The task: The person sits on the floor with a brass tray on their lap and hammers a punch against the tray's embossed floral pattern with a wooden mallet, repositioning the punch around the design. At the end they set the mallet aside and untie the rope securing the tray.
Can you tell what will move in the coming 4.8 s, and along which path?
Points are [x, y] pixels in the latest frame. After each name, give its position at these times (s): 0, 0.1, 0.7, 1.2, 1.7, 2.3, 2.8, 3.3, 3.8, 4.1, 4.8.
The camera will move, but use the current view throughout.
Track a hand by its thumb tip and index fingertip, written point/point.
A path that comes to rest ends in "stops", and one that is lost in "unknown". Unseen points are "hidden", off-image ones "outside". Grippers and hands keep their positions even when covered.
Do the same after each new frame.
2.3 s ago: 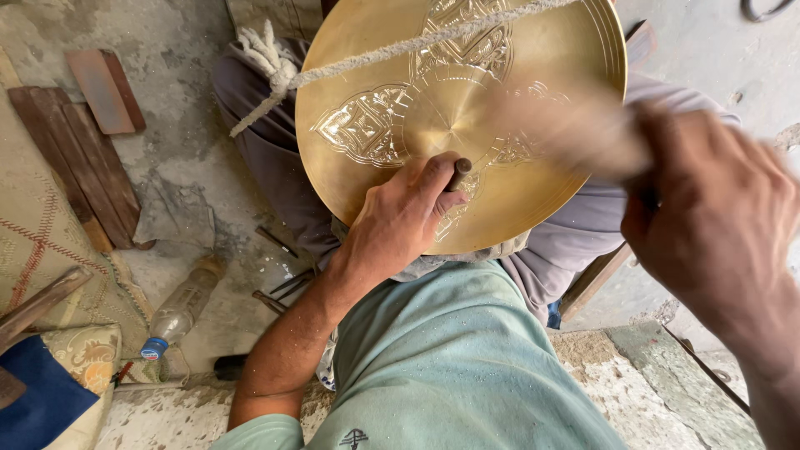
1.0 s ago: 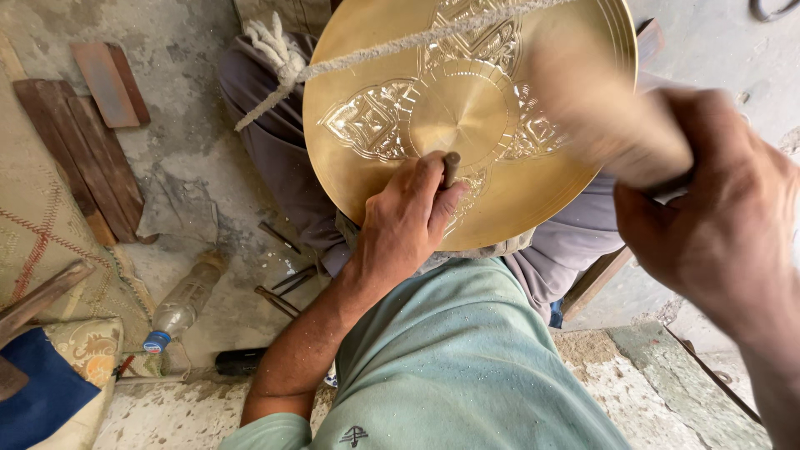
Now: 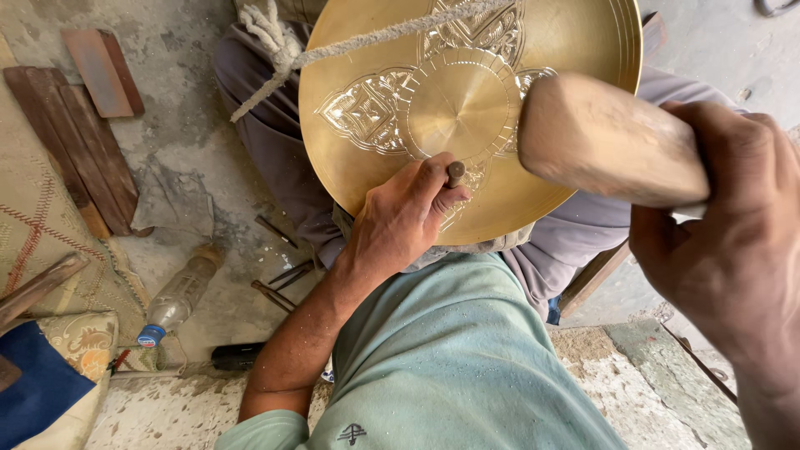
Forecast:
wooden mallet: [638, 150] [600, 164] [605, 167] [666, 150] [584, 136] [538, 154] [511, 138] [530, 142] [537, 164] [538, 168] [554, 175]
metal punch: [454, 175] [454, 174] [460, 168] [406, 183] [410, 179] hidden hidden hidden hidden hidden hidden
left hand: [467, 194]/[454, 162] [467, 193]/[454, 162] [466, 189]/[464, 156] [440, 183]/[419, 181] [443, 180]/[421, 172] [444, 183]/[429, 181] [441, 184]/[418, 163] [442, 186]/[429, 168] [446, 188]/[433, 176] [446, 187]/[437, 188] [435, 193]/[445, 172]
right hand: [651, 174]/[662, 107] [669, 175]/[645, 121] [650, 192]/[657, 142] [666, 183]/[703, 141] [641, 142]/[631, 92] [592, 152]/[574, 94] [581, 134]/[558, 52] [611, 157]/[580, 90] [592, 139]/[557, 97] [606, 141]/[588, 99] [589, 127]/[580, 112]

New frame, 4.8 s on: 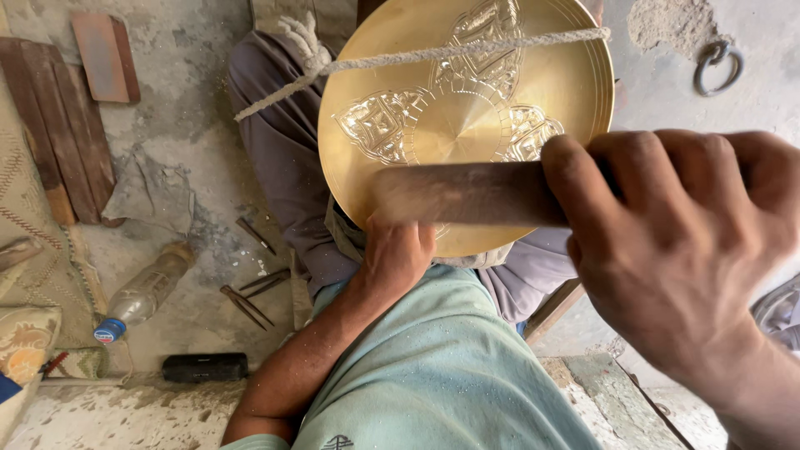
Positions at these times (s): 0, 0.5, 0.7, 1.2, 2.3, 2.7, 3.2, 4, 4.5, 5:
wooden mallet: [544, 194] [679, 213] [554, 234] [592, 268] [593, 285] [542, 273] [606, 285] [552, 264] [582, 264] [566, 262]
metal punch: hidden hidden hidden [395, 172] [492, 214] [487, 213] [497, 214] [492, 213] stops
left hand: [429, 209]/[440, 190] [424, 203]/[407, 216] [420, 205]/[406, 209] [415, 190]/[400, 168] [472, 224]/[504, 206] [470, 223]/[496, 205] [477, 222]/[509, 209] [472, 221]/[503, 207] [471, 218]/[498, 204] [471, 224]/[495, 209]
right hand: [573, 158]/[568, 145] [570, 210]/[586, 151] [595, 236]/[619, 193] [565, 276]/[593, 264] [551, 284]/[567, 286] [537, 278]/[563, 274] [552, 277]/[571, 275] [542, 274]/[566, 263] [546, 271]/[567, 265] [549, 274]/[573, 265]

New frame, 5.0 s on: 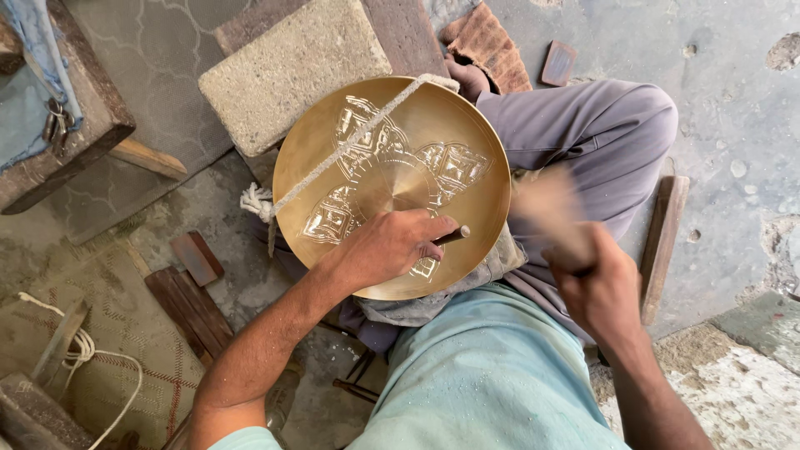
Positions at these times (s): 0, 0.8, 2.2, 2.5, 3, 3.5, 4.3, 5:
wooden mallet: [562, 235] [553, 243] [556, 246] [557, 237] [528, 216] [634, 168] [626, 170] [641, 198]
metal punch: [450, 236] [450, 235] [445, 235] [400, 213] [404, 227] [312, 261] hidden hidden
left hand: [442, 251]/[453, 229] [440, 246]/[449, 227] [437, 250]/[449, 222] [417, 234]/[405, 204] [412, 242]/[397, 222] [333, 260]/[318, 256] [324, 313]/[304, 300] [277, 351]/[277, 351]
right hand: [553, 254]/[572, 235] [550, 257]/[569, 232] [554, 258]/[564, 235] [551, 252]/[565, 226] [530, 223]/[522, 188] [590, 195]/[622, 178] [584, 188]/[613, 177] [596, 218]/[623, 205]

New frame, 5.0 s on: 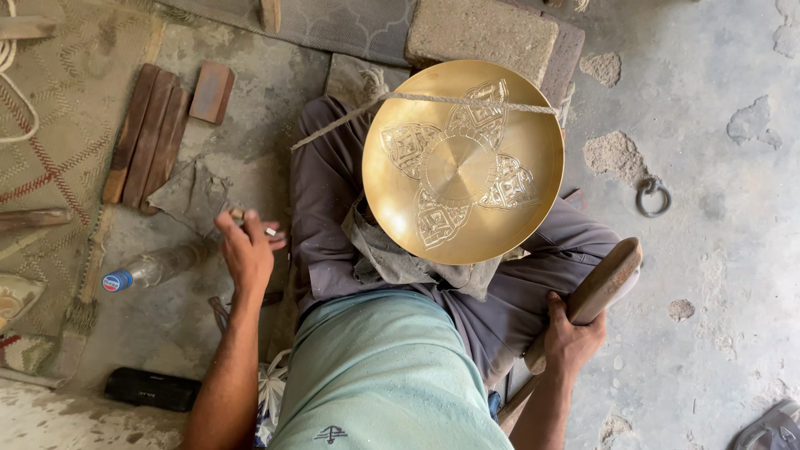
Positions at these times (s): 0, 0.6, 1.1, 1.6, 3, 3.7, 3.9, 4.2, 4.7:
wooden mallet: [590, 300] [588, 296] [623, 195] [567, 188] [531, 172] [484, 140] [468, 127] [487, 143] [507, 139]
metal punch: [255, 225] [447, 185] [453, 188] [452, 189] [405, 186] [406, 192] [406, 193] hidden hidden
left hand: [255, 198]/[247, 202] [448, 209]/[450, 176] [450, 209]/[458, 178] [450, 206]/[458, 177] [425, 192]/[412, 186] [426, 203]/[409, 196] [427, 201]/[412, 197] stops
right hand: [554, 295]/[573, 300] [556, 296]/[574, 295] [577, 220]/[618, 201] [570, 217]/[586, 177] [572, 195]/[564, 156] [519, 129]/[497, 112] [517, 137]/[495, 101] [521, 135]/[497, 114] [517, 132]/[501, 118]

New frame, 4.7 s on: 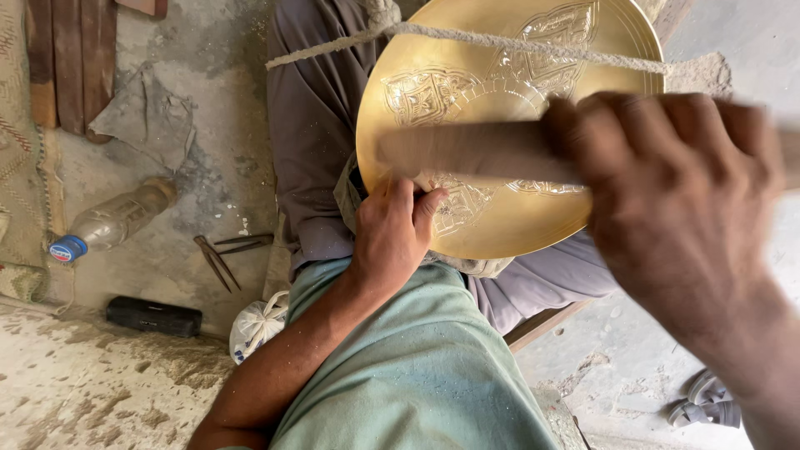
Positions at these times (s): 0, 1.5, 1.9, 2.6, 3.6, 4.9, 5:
wooden mallet: [575, 153] [598, 165] [696, 230] [621, 306] [650, 299] [656, 294] [591, 266]
metal punch: hidden [440, 184] [441, 145] [532, 221] [528, 220] [512, 209] [511, 207]
left hand: [448, 193]/[419, 194] [459, 204]/[439, 191] [463, 175]/[443, 130] [511, 228]/[547, 214] [509, 224]/[540, 217] [490, 211]/[530, 200] [494, 217]/[523, 201]
right hand: [596, 144]/[574, 114] [624, 165]/[604, 121] [647, 271]/[696, 249] [585, 315]/[632, 301] [577, 301]/[629, 284] [583, 288]/[626, 272] [579, 290]/[604, 269]

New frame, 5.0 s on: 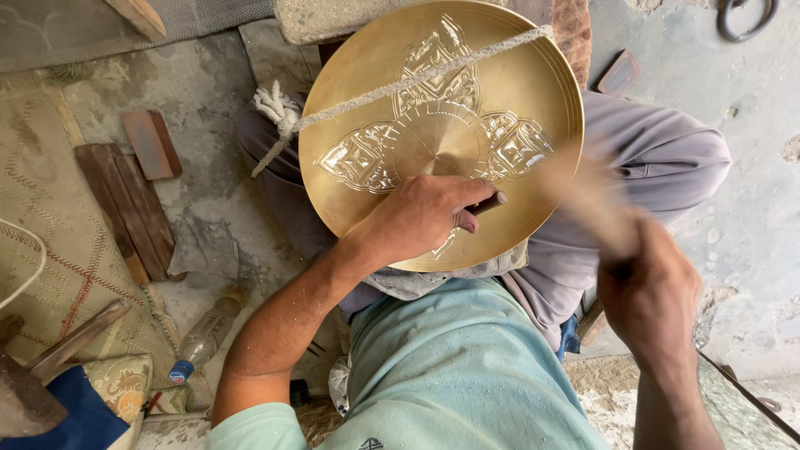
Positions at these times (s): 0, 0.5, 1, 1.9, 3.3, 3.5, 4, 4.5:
wooden mallet: [606, 219] [600, 235] [604, 213] [649, 186] [677, 79] [689, 82] [672, 83] [647, 90]
metal punch: [485, 204] [476, 200] [470, 200] [401, 202] [462, 164] [462, 166] stops
left hand: [474, 219]/[492, 194] [472, 216]/[478, 193] [468, 224]/[471, 193] [426, 204]/[409, 195] [481, 173]/[468, 164] [482, 177]/[467, 166] [484, 181]/[469, 170] [484, 183]/[468, 167]
right hand: [606, 248]/[621, 217] [607, 253]/[609, 221] [600, 244]/[613, 212] [620, 236]/[663, 195] [672, 124]/[678, 57] [664, 111]/[681, 56] [668, 122]/[687, 54] [664, 138]/[659, 71]

